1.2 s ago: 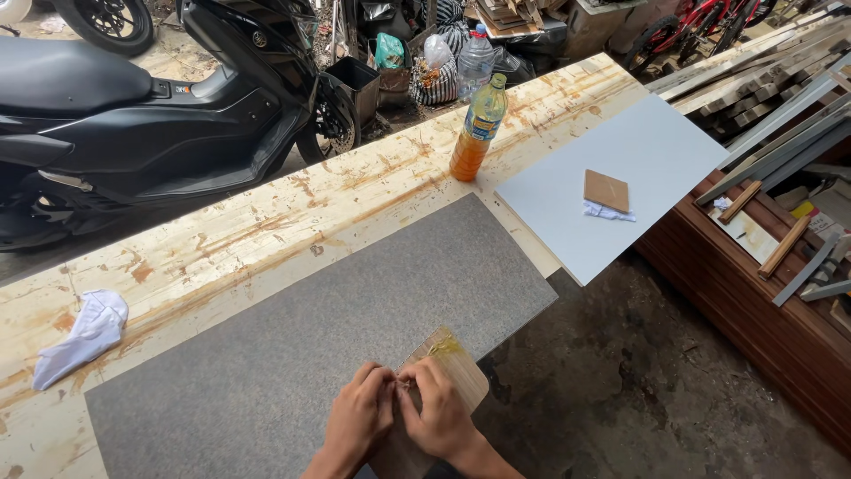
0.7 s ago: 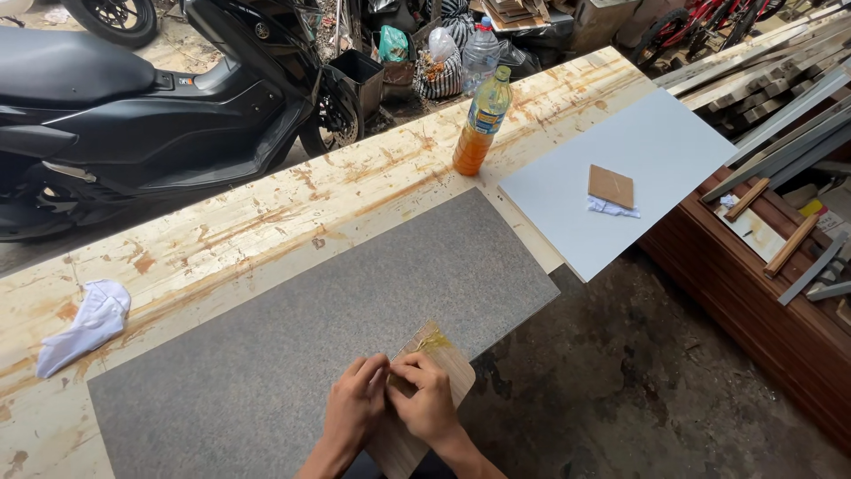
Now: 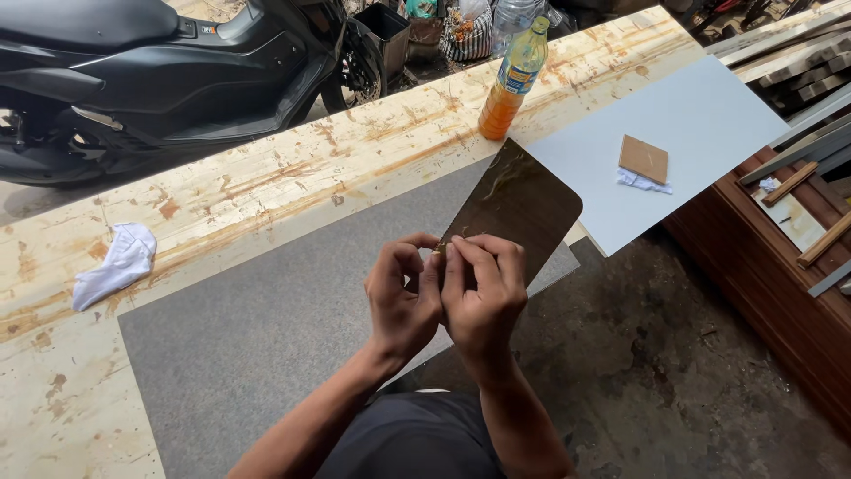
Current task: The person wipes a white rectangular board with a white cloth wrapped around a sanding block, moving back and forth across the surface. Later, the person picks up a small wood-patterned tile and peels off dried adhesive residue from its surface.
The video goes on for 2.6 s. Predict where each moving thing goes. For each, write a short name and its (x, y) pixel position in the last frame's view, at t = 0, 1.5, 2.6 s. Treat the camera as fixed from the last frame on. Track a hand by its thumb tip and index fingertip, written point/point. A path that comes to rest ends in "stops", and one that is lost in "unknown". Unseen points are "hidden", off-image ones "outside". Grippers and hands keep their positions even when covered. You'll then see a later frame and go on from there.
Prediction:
small wood-patterned tile: (505, 224) (499, 200) (461, 260)
left hand: (432, 253)/(423, 274) (439, 223)/(452, 221) (433, 263)/(436, 267)
right hand: (454, 245)/(454, 243) (453, 234)/(458, 225) (513, 206)/(507, 211)

